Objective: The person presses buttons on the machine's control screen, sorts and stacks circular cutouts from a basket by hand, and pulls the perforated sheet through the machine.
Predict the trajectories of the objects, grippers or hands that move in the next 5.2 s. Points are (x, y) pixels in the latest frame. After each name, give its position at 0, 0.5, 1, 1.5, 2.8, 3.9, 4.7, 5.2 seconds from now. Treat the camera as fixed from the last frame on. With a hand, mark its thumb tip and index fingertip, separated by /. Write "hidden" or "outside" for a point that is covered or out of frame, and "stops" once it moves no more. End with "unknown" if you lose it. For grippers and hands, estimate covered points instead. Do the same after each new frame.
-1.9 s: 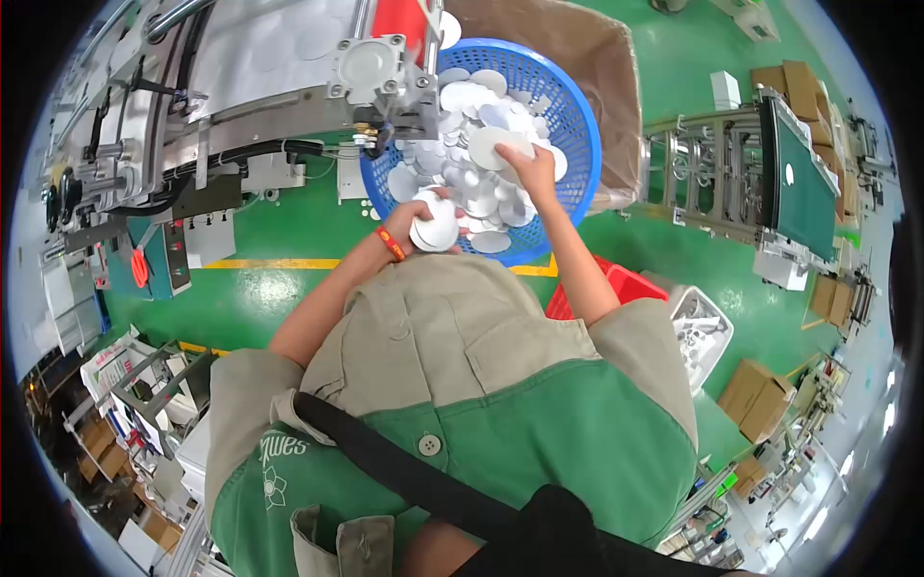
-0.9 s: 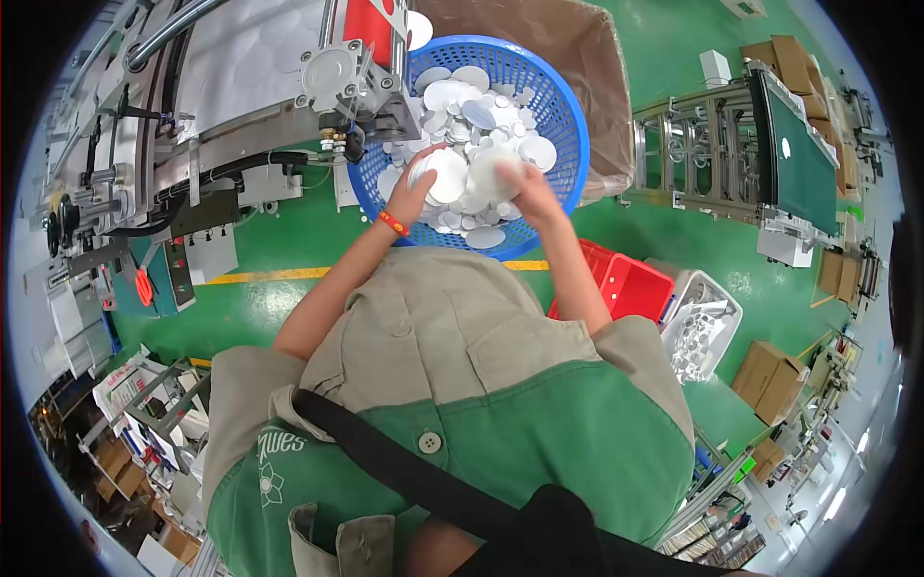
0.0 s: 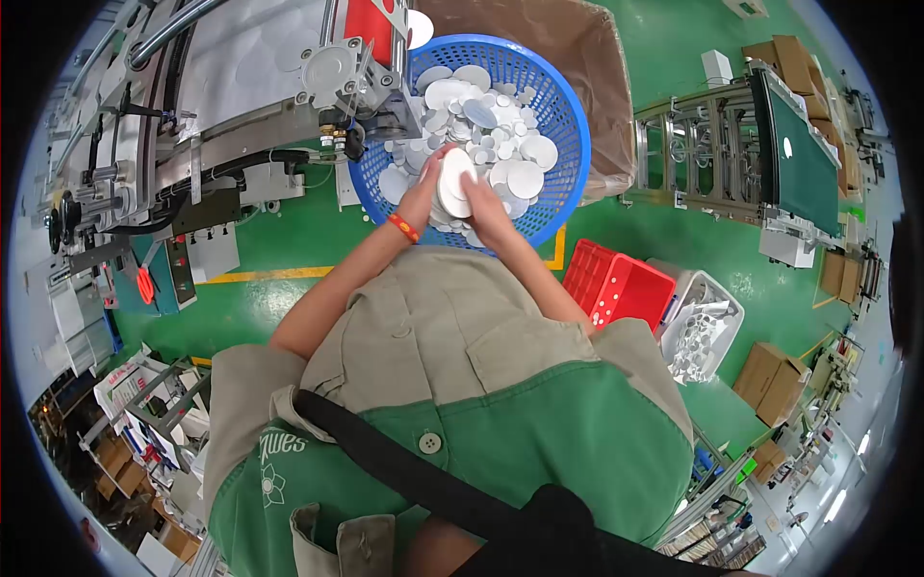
stack of white circular cutouts: hidden hidden (473, 200) (495, 158) (443, 217) (452, 188) (461, 212) (529, 169)
left hand: (432, 158)/(456, 149) (419, 177)/(422, 168) (444, 213)/(430, 190) (463, 179)/(431, 153) (448, 201)/(469, 157) (447, 172)/(460, 127) (457, 197)/(468, 157) (447, 149)/(457, 140)
right hand: (464, 173)/(454, 171) (616, 102)/(623, 95) (491, 211)/(513, 190) (519, 168)/(542, 144) (507, 135)/(518, 123) (493, 167)/(494, 169) (479, 202)/(480, 194) (529, 170)/(534, 165)

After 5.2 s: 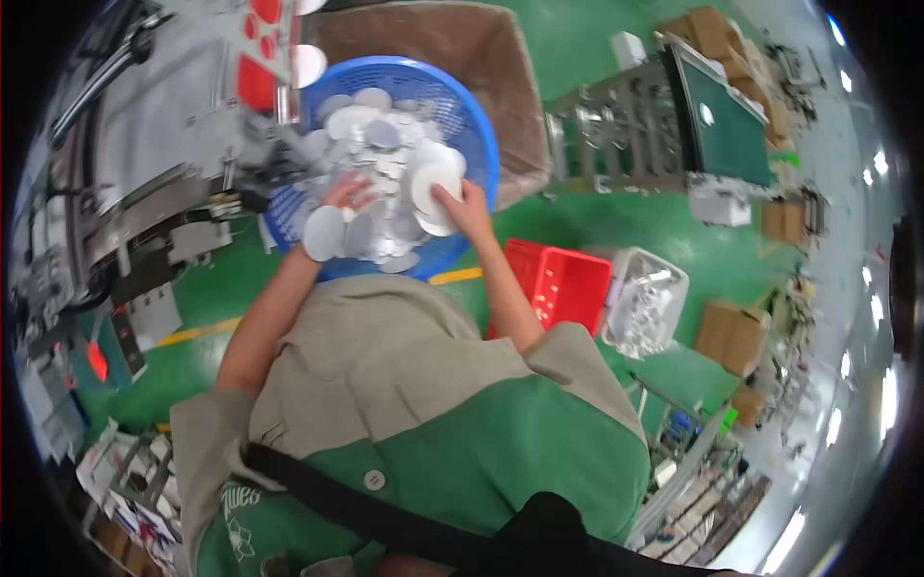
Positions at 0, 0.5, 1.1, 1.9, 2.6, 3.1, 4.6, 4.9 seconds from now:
stack of white circular cutouts: (435, 188) (394, 195) (367, 198) hidden hidden hidden hidden hidden
stack of white circular cutouts: hidden hidden hidden (375, 215) (353, 194) (369, 202) (377, 200) (372, 216)
left hand: (351, 182)/(361, 170) (387, 183)/(406, 173) (345, 178)/(360, 156) (353, 225)/(345, 210) (356, 205)/(345, 187) (371, 215)/(363, 194) (351, 198)/(350, 203) (355, 208)/(349, 215)
right hand: (435, 189)/(440, 182) (400, 177)/(391, 170) (387, 181)/(378, 179) (400, 217)/(418, 195) (417, 191)/(422, 186) (398, 187)/(399, 183) (404, 186)/(393, 177) (385, 201)/(382, 193)

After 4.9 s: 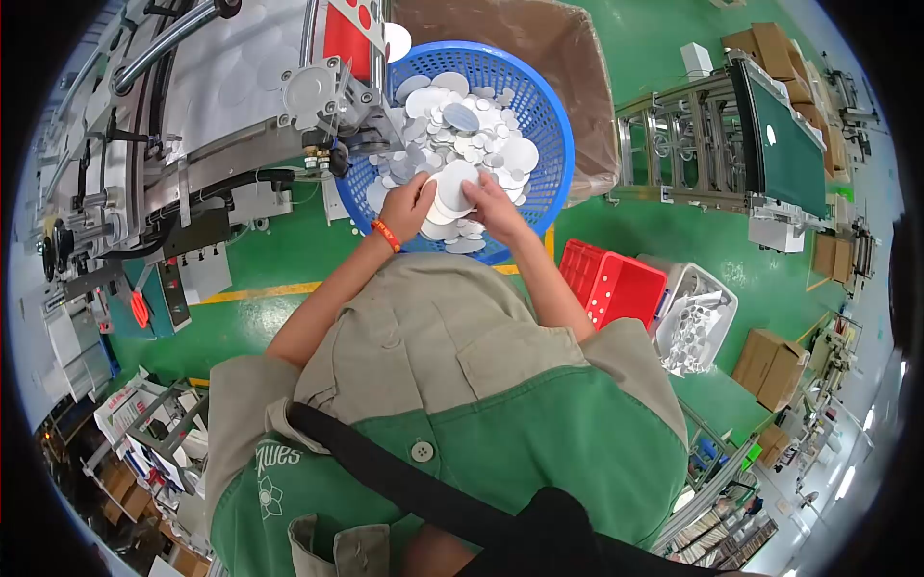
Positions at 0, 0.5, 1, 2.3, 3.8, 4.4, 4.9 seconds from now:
blue plastic basket: (455, 154) (455, 154) (455, 154) (451, 154) (486, 155) (481, 164) (480, 166)
left hand: (436, 184)/(428, 191) (437, 204)/(424, 209) (419, 180)/(427, 179) (345, 232)/(342, 212) (205, 282)/(184, 293) (182, 299)/(162, 283) (169, 303)/(151, 293)
right hand: (464, 182)/(460, 174) (527, 203)/(498, 167) (458, 190)/(464, 177) (452, 31)/(452, 16) (557, 171)/(592, 151) (549, 173)/(586, 158) (551, 177)/(576, 162)

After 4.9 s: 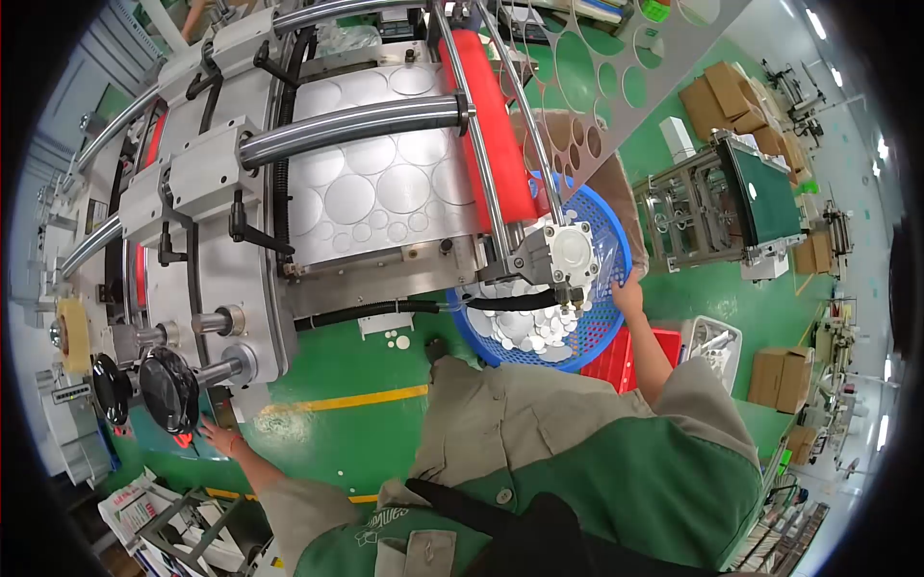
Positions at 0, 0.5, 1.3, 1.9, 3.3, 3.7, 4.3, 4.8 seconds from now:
blue plastic basket: (540, 277) (540, 276) (535, 295) (539, 273) (542, 281) stops
left hand: (222, 426)/(199, 413) (216, 430)/(205, 419) (217, 402)/(212, 400) (221, 403)/(224, 397) (219, 433)/(199, 422) (300, 388)/(287, 386) (478, 341)/(465, 338) (484, 344)/(467, 340)
right hand: (615, 281)/(631, 266) (621, 265)/(650, 249) (600, 193)/(606, 169) (612, 198)/(615, 179) (629, 213)/(634, 192) (637, 213)/(636, 198) (591, 243)/(576, 236) (651, 200)/(637, 205)

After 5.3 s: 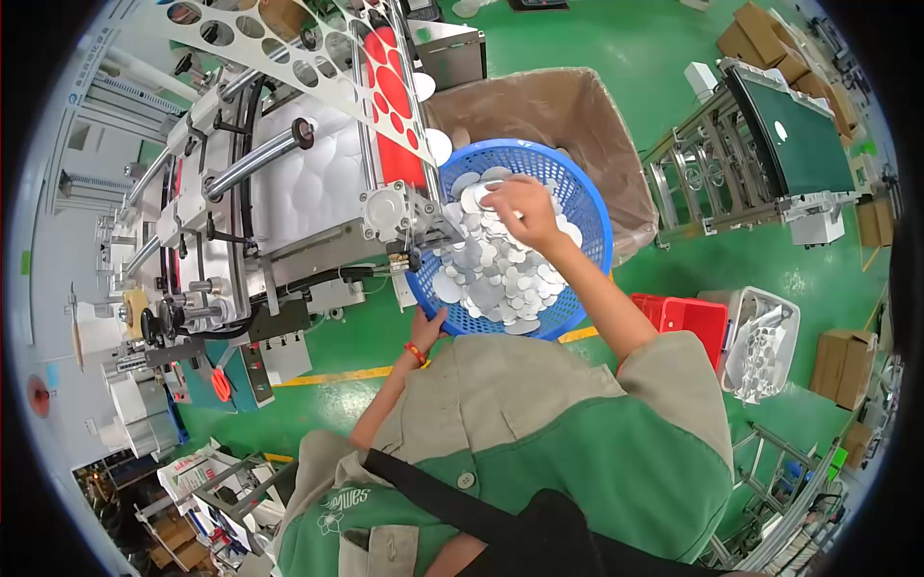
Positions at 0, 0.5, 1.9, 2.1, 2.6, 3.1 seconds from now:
blue plastic basket: (510, 242) (508, 246) (500, 219) stops
white perforated sheet: (325, 65) (325, 65) (325, 65) (325, 65) (325, 65) (282, 22)
left hand: (445, 308)/(435, 300) (440, 306)/(428, 303) outside outside outside outside
right hand: (495, 202)/(491, 206) (493, 202)/(476, 192) (454, 191)/(438, 154) (499, 189)/(487, 166) (504, 155)/(493, 141) outside

